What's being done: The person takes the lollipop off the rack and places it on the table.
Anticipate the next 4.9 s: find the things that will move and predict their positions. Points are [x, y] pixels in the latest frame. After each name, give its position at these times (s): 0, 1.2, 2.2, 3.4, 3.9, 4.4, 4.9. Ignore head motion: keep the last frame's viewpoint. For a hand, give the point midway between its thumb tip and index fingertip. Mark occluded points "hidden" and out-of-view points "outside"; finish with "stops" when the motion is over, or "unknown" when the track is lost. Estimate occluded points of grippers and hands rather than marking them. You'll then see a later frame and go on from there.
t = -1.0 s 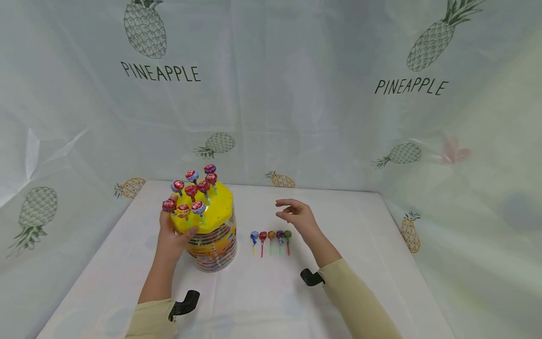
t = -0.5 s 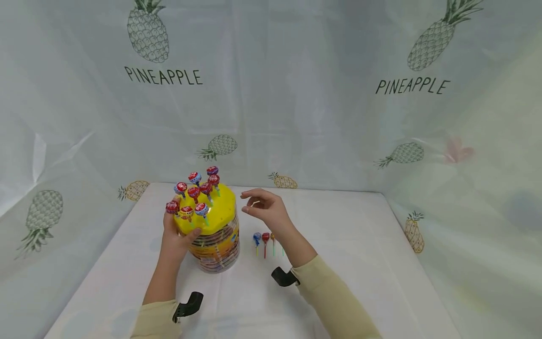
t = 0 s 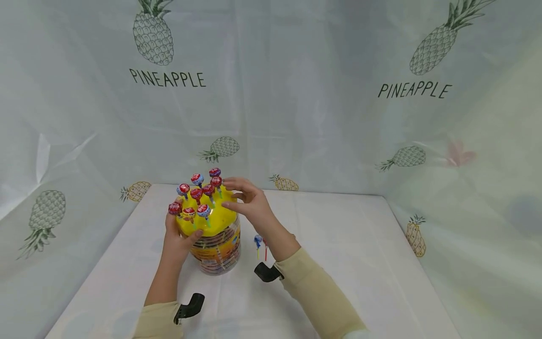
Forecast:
dark red lollipop with green stick: [217, 184] [238, 181] [288, 221] [301, 239] stops
right hand: [222, 195] [237, 189] [290, 227] [303, 244] stops

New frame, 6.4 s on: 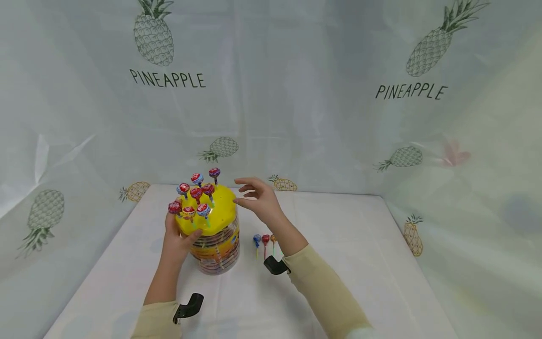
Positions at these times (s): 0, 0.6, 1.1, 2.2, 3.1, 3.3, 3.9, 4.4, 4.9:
purple lollipop with yellow stick: [214, 174] [215, 175] [221, 169] [286, 205] [309, 237] stops
right hand: [234, 191] [212, 185] [216, 179] [286, 211] [308, 242] [309, 246] [305, 246] [305, 245] [302, 229]

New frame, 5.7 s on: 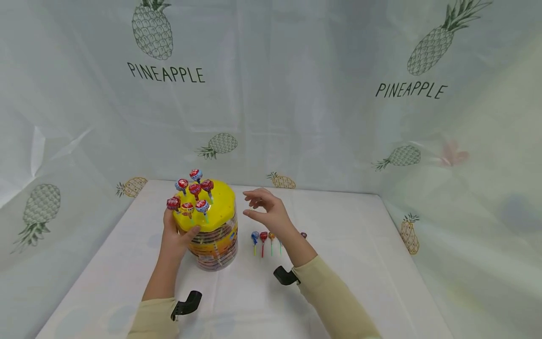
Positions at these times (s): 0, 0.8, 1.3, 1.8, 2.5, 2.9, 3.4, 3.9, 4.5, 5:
red lollipop with green stick: [207, 187] [208, 187] [232, 187] [250, 214] [256, 247] [257, 253] [258, 256] stops
right hand: [244, 205] [204, 200] [228, 198] [248, 221] [255, 251] [256, 258] [255, 263] stops

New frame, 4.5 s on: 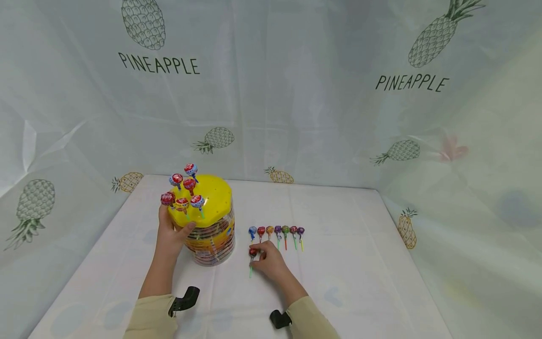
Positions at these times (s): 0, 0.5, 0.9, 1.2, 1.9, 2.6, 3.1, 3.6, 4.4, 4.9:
blue and pink lollipop with green stick: [197, 202] [197, 202] [197, 202] [197, 202] [197, 202] [197, 202] [198, 202] [228, 200] [266, 220] [265, 239]
right hand: [249, 259] [248, 258] [249, 258] [249, 258] [250, 226] [205, 205] [195, 203] [227, 203] [265, 222] [263, 242]

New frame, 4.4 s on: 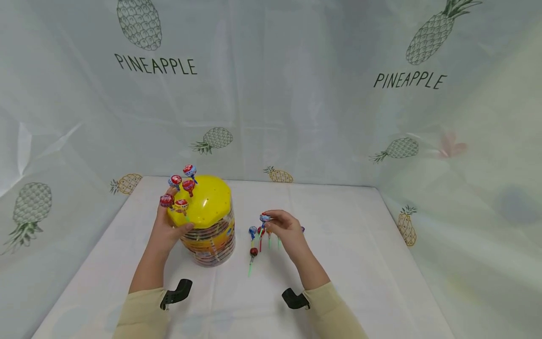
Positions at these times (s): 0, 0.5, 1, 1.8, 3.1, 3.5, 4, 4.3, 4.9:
blue and pink lollipop with green stick: [265, 220] [264, 239] [263, 250] [261, 254] stops
pink-red lollipop with yellow stick: [189, 186] [189, 186] [189, 186] [189, 186] [189, 186] [189, 186] [187, 187] [188, 187] [221, 192]
right hand: [265, 222] [263, 241] [264, 253] [262, 257] [234, 213] [205, 198] [186, 190] [184, 187] [220, 191]

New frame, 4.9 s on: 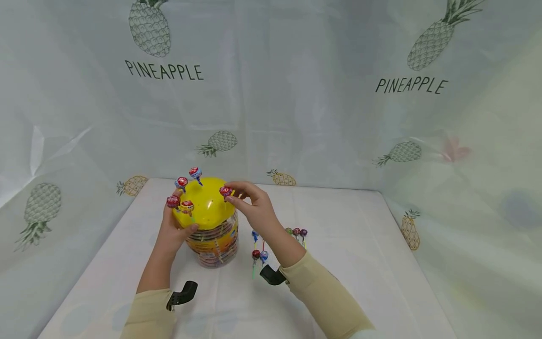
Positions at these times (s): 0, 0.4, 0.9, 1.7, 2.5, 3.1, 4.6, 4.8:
pink-red lollipop with yellow stick: [225, 193] [252, 207] [270, 228] [276, 249] [274, 254] [272, 256] stops
right hand: [225, 192] [251, 207] [270, 229] [276, 251] [275, 257] [273, 258] [209, 183] [199, 184]

